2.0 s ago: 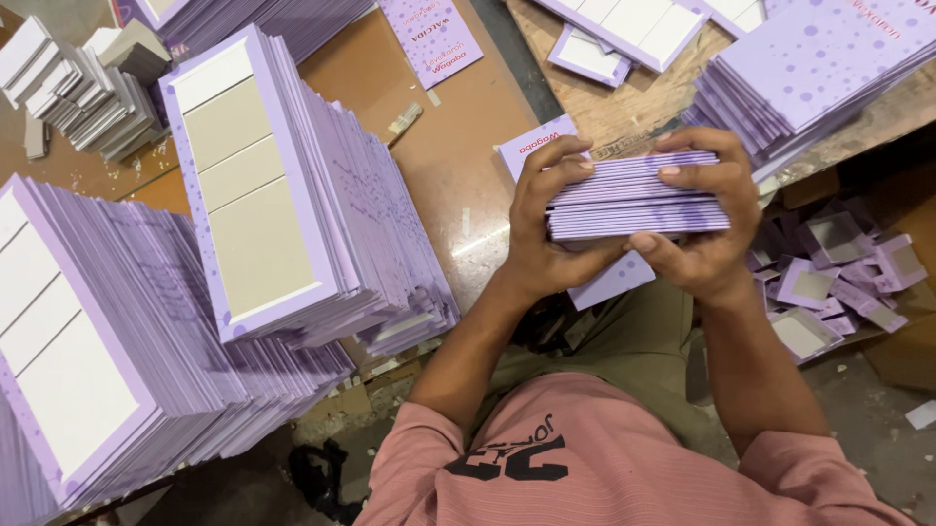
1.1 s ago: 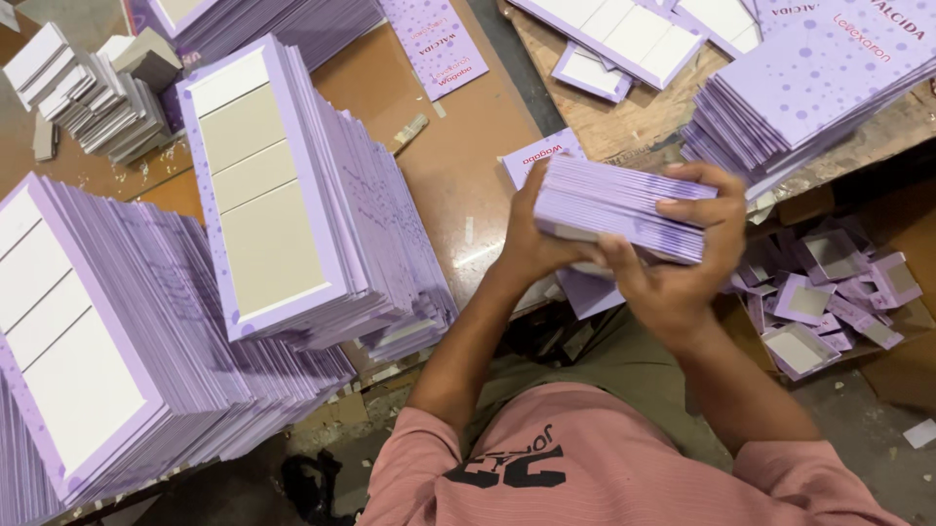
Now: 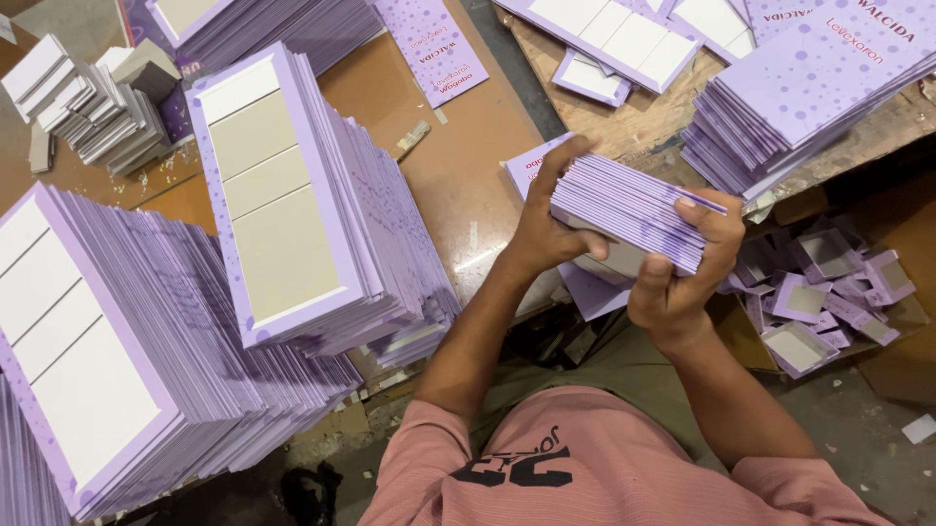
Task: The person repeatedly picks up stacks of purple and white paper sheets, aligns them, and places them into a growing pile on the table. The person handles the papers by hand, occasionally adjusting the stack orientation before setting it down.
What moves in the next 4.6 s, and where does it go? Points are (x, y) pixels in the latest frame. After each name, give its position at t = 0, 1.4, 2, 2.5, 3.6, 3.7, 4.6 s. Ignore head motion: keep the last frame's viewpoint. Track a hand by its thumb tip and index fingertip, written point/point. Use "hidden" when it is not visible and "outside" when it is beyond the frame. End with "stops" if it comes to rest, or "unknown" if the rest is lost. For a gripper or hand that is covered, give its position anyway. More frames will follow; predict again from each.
thick stack of purple and white sheets: (636, 215) (634, 244) (608, 267) (609, 258) (663, 241) (662, 236) (597, 344)
left hand: (603, 259)/(590, 143) (583, 354)/(521, 278) (563, 417)/(495, 324) (556, 410)/(492, 334) (525, 356)/(508, 295) (516, 361)/(500, 297) (506, 281)/(507, 265)
right hand: (655, 254)/(689, 207) (638, 331)/(635, 270) (644, 346)/(631, 283) (614, 356)/(602, 304) (731, 311)/(678, 246) (805, 319)/(749, 246) (652, 364)/(609, 324)

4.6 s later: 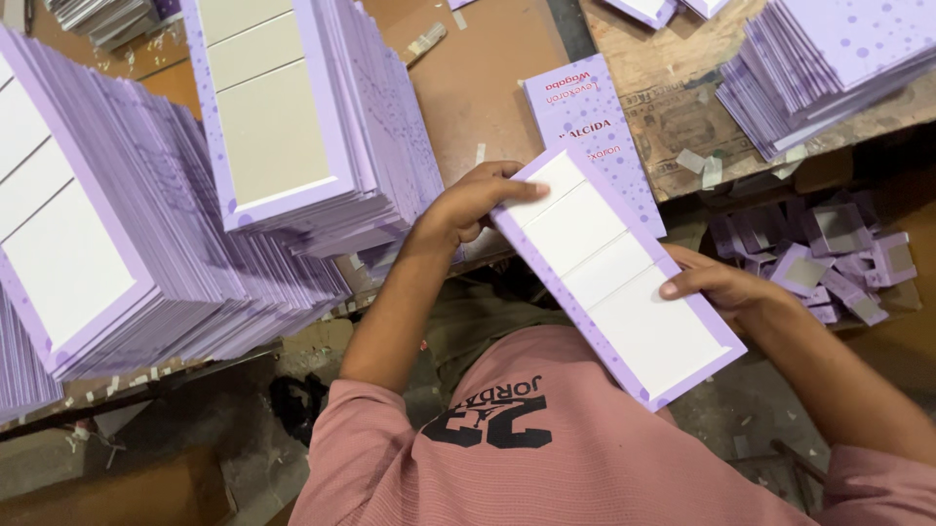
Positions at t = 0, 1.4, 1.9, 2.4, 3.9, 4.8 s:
thick stack of purple and white sheets: (617, 275) (169, 129) (170, 133) (178, 112) (95, 147) (95, 147)
thin stack of purple printed sheets: (592, 139) (592, 139) (592, 139) (592, 139) (592, 139) (562, 177)
right hand: (675, 293)/(631, 258) outside/(331, 20) outside/(337, 39) (279, 7)/(298, 0) (389, 86)/(404, 17) (597, 255)/(610, 250)

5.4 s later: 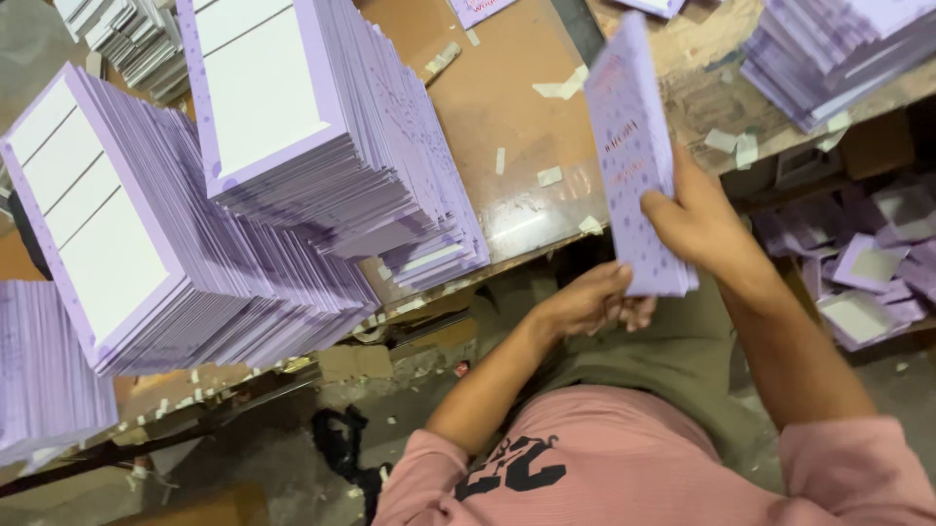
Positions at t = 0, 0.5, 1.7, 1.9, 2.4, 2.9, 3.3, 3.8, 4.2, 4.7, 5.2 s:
thin stack of purple printed sheets: (638, 161) (623, 154) (638, 160) (635, 161) (638, 156) (644, 159) (633, 160) (633, 161) (639, 160) (637, 157) (645, 188)
purple and white sheet: hidden hidden (554, 195) (545, 178) (545, 178) (545, 178) (545, 178) hidden hidden hidden hidden
purple and white sheet: hidden hidden hidden hidden (590, 153) (543, 151) (553, 183) (516, 197) (516, 197) (516, 197) hidden
purple and white sheet: hidden hidden hidden hidden hidden hidden hidden hidden (620, 158) (573, 185) (564, 147)
left hand: (629, 268)/(648, 284) (615, 150)/(592, 151) (537, 180)/(516, 151) (615, 187)/(582, 154) (619, 206)/(594, 171) (520, 149)/(521, 132) (545, 178)/(532, 170) (582, 184)/(555, 156) (638, 201)/(599, 163) (555, 200)/(541, 169) (561, 181)/(547, 156)
right hand: (650, 200)/(647, 158) (628, 158)/(628, 133) (654, 154)/(646, 126) (645, 160)/(640, 131) (637, 157)/(636, 134) (638, 159)/(639, 132) (635, 159)/(637, 133) (635, 159)/(634, 133) (640, 159)/(637, 137) (637, 158)/(638, 138) (640, 155)/(645, 131)

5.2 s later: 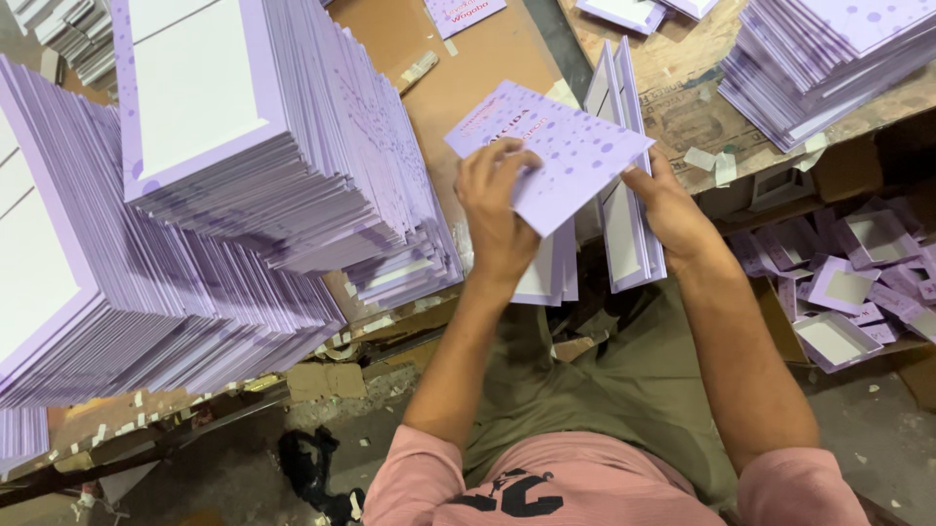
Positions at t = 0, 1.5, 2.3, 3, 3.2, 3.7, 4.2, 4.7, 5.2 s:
thin stack of purple printed sheets: (629, 197) (618, 168) (621, 162) (622, 161) (622, 162) (623, 166) (625, 169) (618, 168) (608, 168)
purple and white sheet: (548, 153) (503, 199) (503, 199) (503, 199) (503, 199) (503, 199) (503, 199) hidden hidden
purple and white sheet: hidden hidden (591, 164) (585, 163) (568, 166) (562, 183) (501, 149) (484, 200) (484, 200)
left hand: (545, 188)/(531, 161) (576, 288)/(571, 311) (610, 254)/(575, 243) (602, 257)/(581, 225) (588, 244)/(573, 216) (574, 235)/(569, 214) (554, 271)/(519, 202) (592, 228)/(550, 198) (622, 234)/(581, 184)
right hand: (624, 164)/(628, 141) (618, 168)/(624, 147) (609, 174)/(628, 146) (600, 185)/(628, 147) (598, 186)/(625, 145) (616, 179)/(626, 146) (637, 178)/(628, 142) (635, 158)/(618, 143) (618, 166)/(609, 141)

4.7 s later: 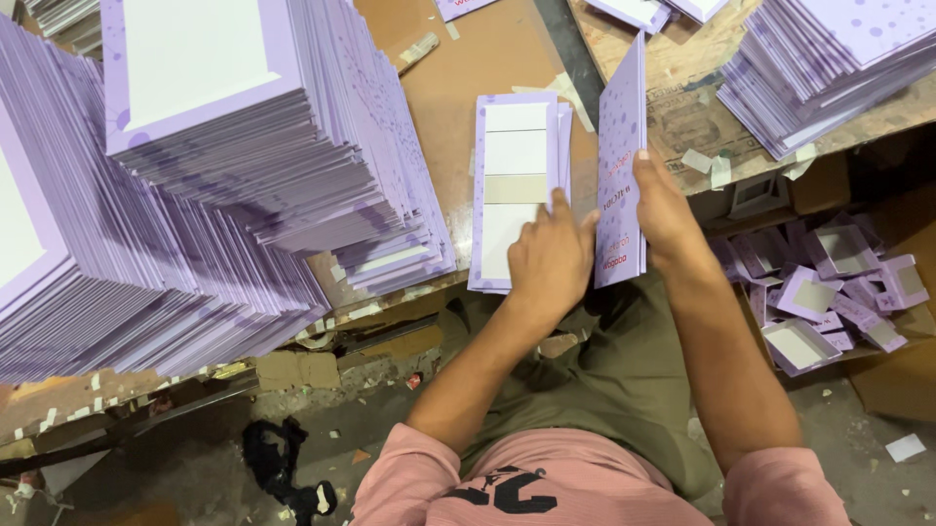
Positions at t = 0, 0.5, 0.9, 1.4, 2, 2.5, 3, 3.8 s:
purple and white sheet: hidden hidden (603, 161) (549, 172) (520, 143) (580, 122) (515, 150) (515, 178)
left hand: (594, 222)/(552, 190) (624, 230)/(584, 177) (608, 226)/(578, 184) (527, 222)/(521, 188) (503, 132)/(484, 112) (556, 13)/(544, 13) (515, 235)/(503, 215) (574, 254)/(566, 270)
right hand: (640, 154)/(623, 139) (623, 161)/(614, 136) (620, 161)/(612, 140) (622, 162)/(616, 145) (618, 160)/(618, 137) (615, 162)/(618, 134) (621, 159)/(625, 135) (640, 149)/(628, 132)

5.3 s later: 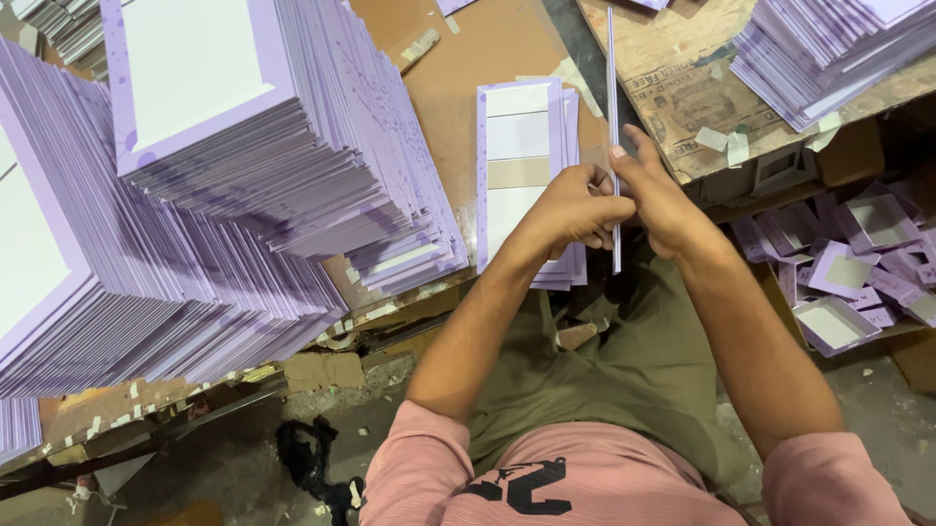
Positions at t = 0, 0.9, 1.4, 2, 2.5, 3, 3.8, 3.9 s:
thin stack of purple printed sheets: (614, 143) (616, 145) (637, 148) (607, 155) (591, 213) (585, 242) (526, 182) (523, 180)
purple and white sheet: hidden (601, 133) (587, 140) (428, 143) (591, 209) (585, 239) (517, 179) (517, 177)
left hand: (627, 206)/(611, 202) (636, 186)/(591, 136) (603, 190)/(580, 158) (492, 258)/(455, 219) (533, 272)/(555, 240) (543, 272)/(577, 236) (560, 184)/(498, 142) (545, 180)/(493, 142)
right hand: (620, 151)/(623, 129) (624, 154)/(620, 146) (634, 175)/(626, 153) (636, 177)/(635, 157) (670, 210)/(635, 162) (700, 258)/(679, 226) (587, 215)/(574, 250) (576, 220)/(561, 248)

